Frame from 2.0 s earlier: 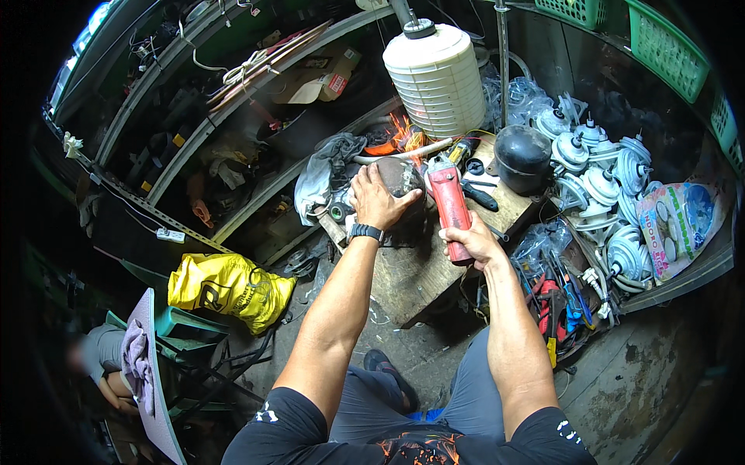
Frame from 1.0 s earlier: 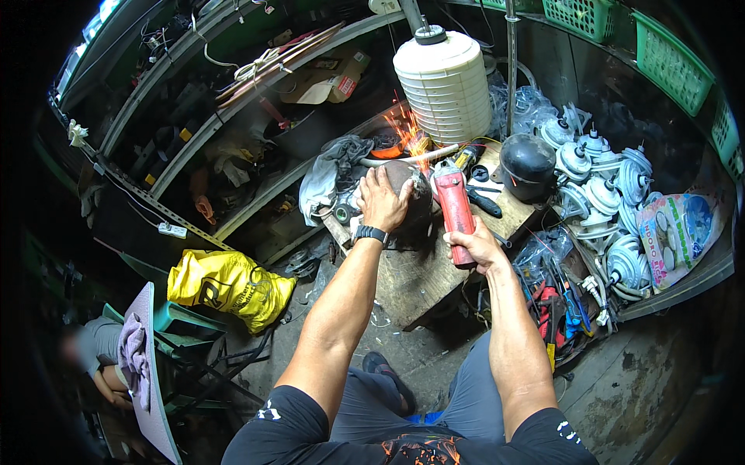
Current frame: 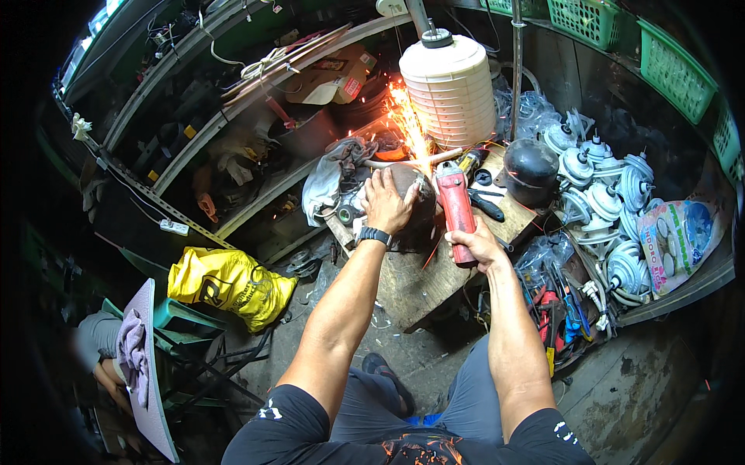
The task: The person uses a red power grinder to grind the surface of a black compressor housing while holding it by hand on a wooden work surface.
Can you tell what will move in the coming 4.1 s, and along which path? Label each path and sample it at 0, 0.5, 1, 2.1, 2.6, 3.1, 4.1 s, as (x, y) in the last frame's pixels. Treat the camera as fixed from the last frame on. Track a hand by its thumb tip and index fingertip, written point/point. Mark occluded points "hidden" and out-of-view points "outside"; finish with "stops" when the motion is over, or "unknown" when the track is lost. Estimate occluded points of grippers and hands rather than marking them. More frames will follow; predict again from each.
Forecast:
left hand: (415, 187)/(385, 169) (415, 188)/(385, 170) (416, 190)/(386, 171) (420, 212)/(392, 166) stops

